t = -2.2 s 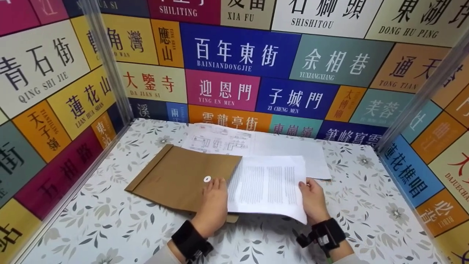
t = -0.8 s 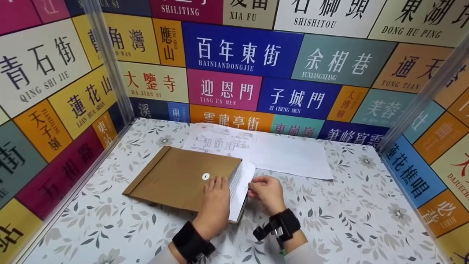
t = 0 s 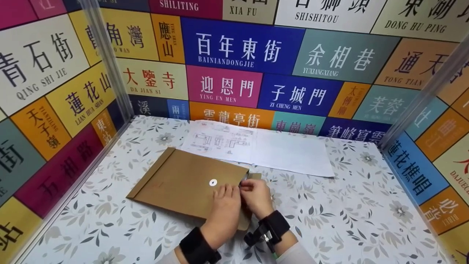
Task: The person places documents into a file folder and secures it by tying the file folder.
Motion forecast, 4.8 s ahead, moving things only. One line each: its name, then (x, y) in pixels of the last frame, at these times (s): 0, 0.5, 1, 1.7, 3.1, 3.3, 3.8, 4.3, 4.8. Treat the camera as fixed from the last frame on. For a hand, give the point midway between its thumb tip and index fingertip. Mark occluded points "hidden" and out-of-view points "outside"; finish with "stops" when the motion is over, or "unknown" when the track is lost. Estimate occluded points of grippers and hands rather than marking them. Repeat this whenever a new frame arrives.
white printed text sheet: (292, 153) (292, 153) (292, 153) (292, 153) (302, 156) (312, 150) (302, 140) (292, 155) (278, 145)
left hand: (238, 190) (239, 193) (239, 208) (262, 184) (282, 171) (284, 163) (243, 140) (253, 156) (236, 146)
right hand: (244, 184) (243, 188) (258, 185) (329, 171) (345, 164) (356, 156) (359, 143) (347, 145) (369, 140)

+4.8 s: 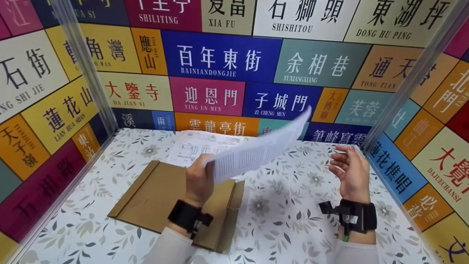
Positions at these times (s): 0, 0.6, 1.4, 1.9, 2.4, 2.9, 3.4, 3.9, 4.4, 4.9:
white printed text sheet: (258, 153) (259, 160) (273, 155) (237, 144) (222, 139) (228, 165) (252, 195) (260, 187) (274, 184) (287, 169)
left hand: (220, 155) (223, 152) (227, 150) (234, 162) (213, 148) (226, 159) (241, 178) (230, 166) (219, 153) (225, 210)
right hand: (346, 142) (321, 144) (328, 142) (291, 155) (281, 157) (305, 145) (296, 155) (305, 158) (317, 165) (331, 163)

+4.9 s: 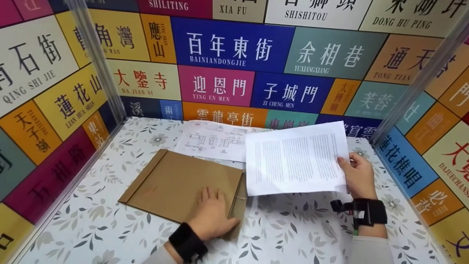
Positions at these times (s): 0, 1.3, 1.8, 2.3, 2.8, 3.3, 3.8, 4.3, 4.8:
brown string-tie file folder: (185, 190) (178, 184) stops
white printed text sheet: (296, 161) (279, 162) (287, 176) (290, 181) (279, 174) (262, 172) (240, 177) (243, 183) (246, 186)
left hand: (233, 199) (224, 184) (227, 177) (229, 177) (231, 179) (226, 175) (226, 175) (229, 176) (229, 178)
right hand: (341, 155) (323, 157) (331, 164) (333, 166) (320, 163) (299, 163) (271, 171) (265, 174) (269, 180)

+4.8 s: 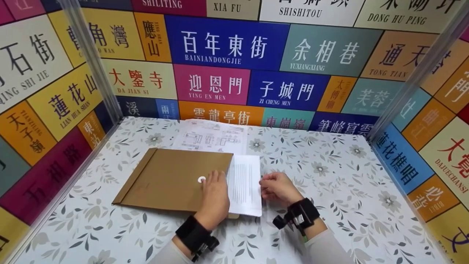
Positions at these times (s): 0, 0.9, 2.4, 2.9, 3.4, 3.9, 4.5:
brown string-tie file folder: (175, 180) (176, 181) (191, 189) (194, 193) stops
left hand: (225, 176) (226, 178) (243, 193) (250, 207) (244, 213) (211, 166) (192, 138)
right hand: (265, 178) (261, 184) (249, 189) (270, 176) (269, 175) (267, 166) (250, 153)

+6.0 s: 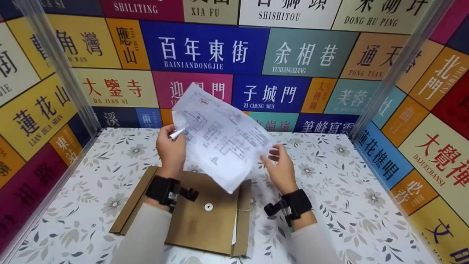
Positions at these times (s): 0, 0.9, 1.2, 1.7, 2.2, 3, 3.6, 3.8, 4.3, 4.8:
brown string-tie file folder: (183, 208) (183, 208) (183, 208) (183, 208) (183, 208) (183, 208) (183, 208) (183, 208) (183, 208) (175, 202)
technical drawing sheet: (221, 136) (235, 192) (242, 187) (273, 146) (254, 150) (246, 161) (271, 156) (281, 153) (283, 150) (284, 150)
left hand: (185, 128) (210, 155) (205, 145) (203, 146) (216, 153) (207, 146) (220, 173) (231, 189) (233, 209) (226, 202)
right hand: (272, 146) (254, 168) (263, 165) (296, 147) (277, 157) (290, 154) (316, 150) (326, 149) (330, 149) (330, 149)

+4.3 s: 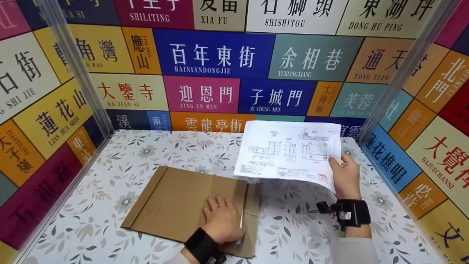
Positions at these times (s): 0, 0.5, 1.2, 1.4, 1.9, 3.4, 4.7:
brown string-tie file folder: (191, 206) (184, 201) (171, 190) (172, 190) (171, 190) (170, 189) (179, 190)
technical drawing sheet: (289, 152) (290, 151) (280, 182) (280, 182) (254, 182) (238, 181) (237, 192)
left hand: (240, 209) (233, 202) (216, 181) (217, 181) (217, 179) (218, 178) (227, 180)
right hand: (336, 150) (336, 151) (321, 161) (319, 162) (294, 164) (270, 171) (249, 189)

